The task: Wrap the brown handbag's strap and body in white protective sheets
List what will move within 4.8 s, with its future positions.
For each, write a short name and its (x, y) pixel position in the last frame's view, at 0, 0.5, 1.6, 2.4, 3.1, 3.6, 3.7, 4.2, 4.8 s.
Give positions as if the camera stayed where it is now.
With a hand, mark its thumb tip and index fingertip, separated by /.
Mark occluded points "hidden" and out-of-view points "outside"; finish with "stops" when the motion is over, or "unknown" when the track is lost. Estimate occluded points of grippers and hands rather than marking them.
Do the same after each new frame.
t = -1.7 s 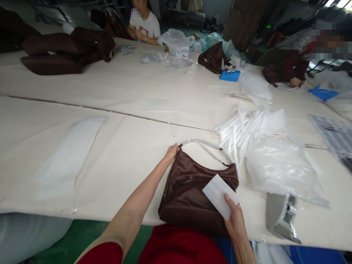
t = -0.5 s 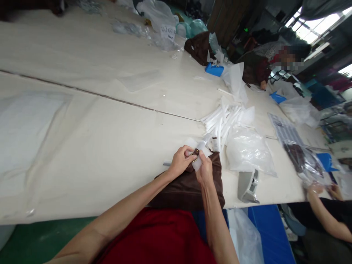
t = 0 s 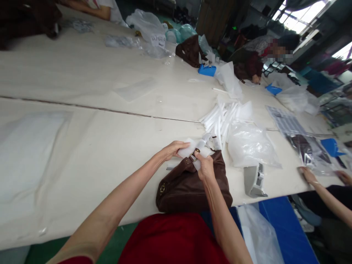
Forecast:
brown handbag: (193, 187) (198, 183) (201, 178) (203, 179) (204, 178) (205, 179) stops
small white foam sheet: (194, 151) (195, 149) (192, 140) (189, 141) (188, 144) (191, 148) (191, 149) (190, 149) (193, 147)
left hand: (191, 145)/(190, 147) (194, 148)/(193, 146) (195, 143)/(193, 141) (192, 139)/(191, 141) (189, 141)/(190, 144) (195, 144)/(198, 149) (197, 145)/(198, 149) (195, 143)/(194, 148) (198, 145)/(194, 150)
right hand: (195, 152)/(196, 149) (205, 158)/(199, 156) (204, 148)/(197, 148) (190, 144)/(190, 149) (194, 145)/(191, 147) (189, 148)/(188, 152) (190, 149)/(188, 151) (186, 155)/(186, 154) (191, 154)/(190, 163)

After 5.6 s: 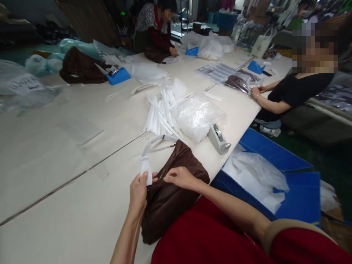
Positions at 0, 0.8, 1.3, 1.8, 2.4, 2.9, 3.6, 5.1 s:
brown handbag: (172, 192) (171, 191) (171, 187) (177, 188) (178, 188) (177, 187) (176, 173) hidden
small white foam sheet: (146, 173) (151, 171) (150, 171) (152, 176) (152, 175) (153, 177) (153, 182) (127, 170)
long translucent foam sheet: (80, 131) (80, 131) (80, 131) (80, 131) (80, 131) (80, 131) (80, 131) (85, 122)
piece of clear tape: hidden hidden (230, 152) (204, 161) (158, 178) (157, 179) hidden hidden
left hand: (149, 172)/(151, 174) (155, 171)/(154, 175) (154, 171)/(152, 174) (153, 172)/(156, 178) (154, 174)/(157, 178) (152, 176)/(158, 181) (151, 180)/(157, 174) (112, 128)/(111, 125)
right hand: (165, 178)/(167, 181) (224, 142)/(225, 144) (232, 149)/(232, 151) unknown

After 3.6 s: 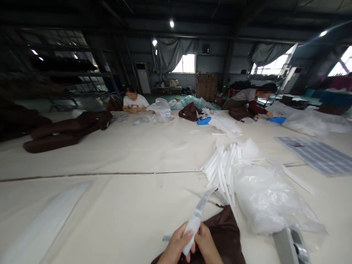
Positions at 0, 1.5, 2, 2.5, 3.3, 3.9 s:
brown handbag: (212, 243) hidden (177, 243) (177, 243) (203, 257) (176, 252)
small white foam sheet: (191, 232) (177, 193) stops
long translucent foam sheet: (163, 142) (176, 140) (172, 148) (92, 215) (96, 216) (96, 216)
left hand: (192, 229)/(197, 225) (185, 151)/(185, 148) (165, 166)/(168, 162) outside/(90, 250) outside/(196, 256) (178, 223)/(182, 210)

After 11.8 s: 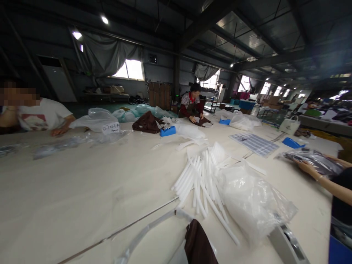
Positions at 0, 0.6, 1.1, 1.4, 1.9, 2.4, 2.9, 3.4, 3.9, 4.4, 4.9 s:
white foam square: hidden hidden (171, 241) (174, 245) (158, 248) (154, 252) (157, 208) stops

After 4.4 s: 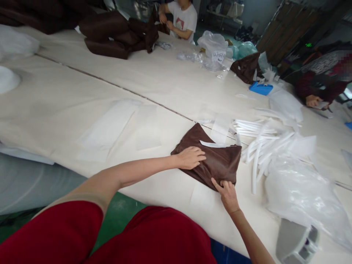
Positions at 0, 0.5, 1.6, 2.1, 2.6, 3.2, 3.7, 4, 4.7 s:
brown handbag: (208, 158) (208, 157) (205, 151) (205, 151) (205, 151) (205, 151) (209, 154) (207, 153) (202, 152)
long translucent foam sheet: (149, 127) (149, 127) (149, 127) (144, 127) (214, 155) (209, 175) (197, 170) (204, 173) (211, 179)
left hand: (196, 164)/(200, 161) (195, 173)/(204, 168) (196, 174)/(201, 166) (192, 172)/(201, 166) (192, 176)/(203, 165) (203, 162)/(202, 165) (204, 166)/(204, 162) (199, 161)/(202, 163) (190, 162)/(203, 164)
right hand: (224, 188)/(211, 178) (211, 178)/(210, 166) (187, 155)/(186, 149) (149, 132)/(151, 131) (219, 157)/(221, 152) (199, 173)/(198, 171) (192, 166)/(188, 165) (188, 171)/(183, 179) (242, 189)/(236, 190)

